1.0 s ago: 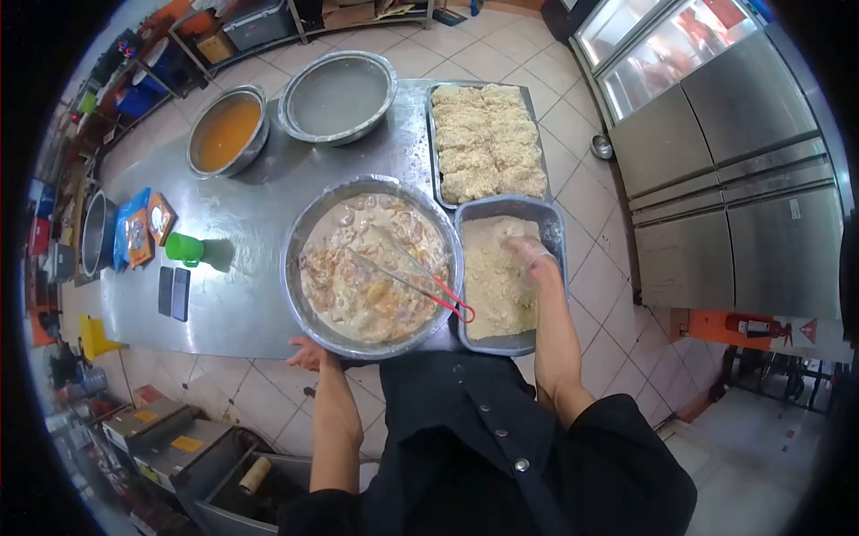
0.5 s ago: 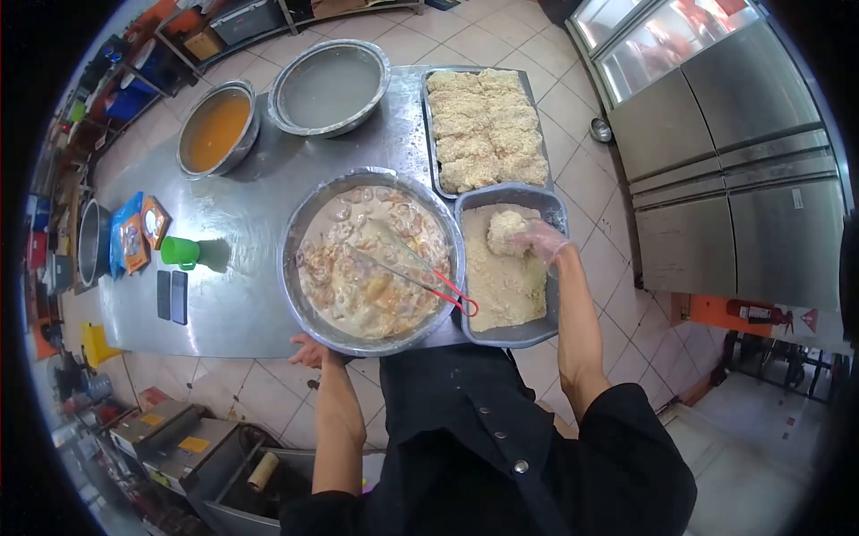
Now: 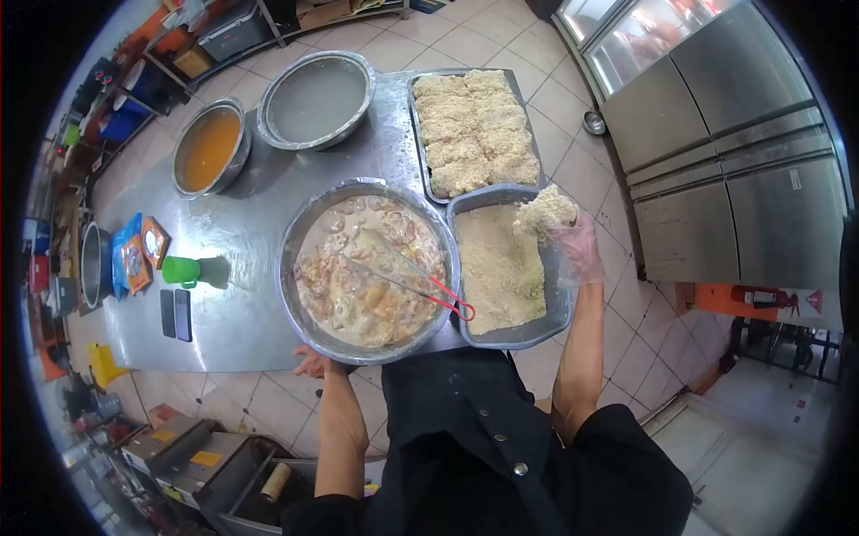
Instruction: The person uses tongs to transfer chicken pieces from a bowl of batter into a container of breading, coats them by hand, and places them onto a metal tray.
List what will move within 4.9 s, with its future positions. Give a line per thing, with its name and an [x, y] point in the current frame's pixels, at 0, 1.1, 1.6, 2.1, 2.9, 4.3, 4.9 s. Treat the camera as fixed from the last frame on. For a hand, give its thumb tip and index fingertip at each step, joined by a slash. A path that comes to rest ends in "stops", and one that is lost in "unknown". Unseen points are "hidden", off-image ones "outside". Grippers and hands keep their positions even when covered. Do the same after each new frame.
metal tongs with red handles: [417, 283] [417, 283] [417, 283] [417, 283] [403, 263] [419, 214] [430, 207]
breaded chicken piece: [546, 213] [437, 101] [430, 100] [432, 101] hidden hidden hidden
right hand: [545, 217]/[541, 202] [430, 110]/[433, 89] [419, 103]/[423, 85] [449, 112]/[456, 107] [427, 290]/[428, 269] [436, 223]/[434, 220] [439, 216]/[429, 198]

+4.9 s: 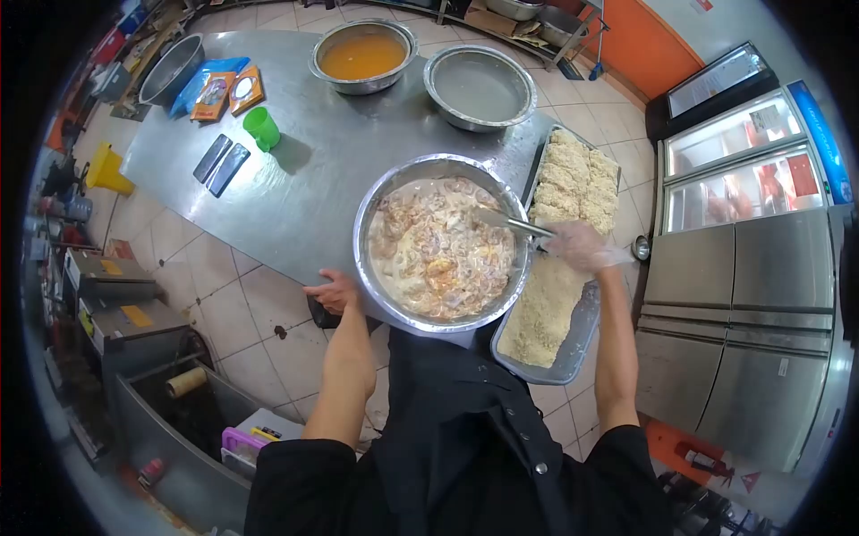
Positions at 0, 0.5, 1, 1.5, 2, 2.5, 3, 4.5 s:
metal tongs with red handles: [528, 228] [512, 213] [553, 248] [622, 306] [497, 277] [468, 283] stops
battered chicken piece: hidden [470, 202] [504, 238] [587, 276] [560, 280] [560, 280] hidden hidden
right hand: [549, 236]/[545, 220] [533, 238]/[543, 240] [594, 263]/[585, 245] [647, 334]/[649, 312] [523, 310]/[541, 279] [531, 322]/[535, 333] [522, 306]/[516, 309] [557, 258]/[562, 267]

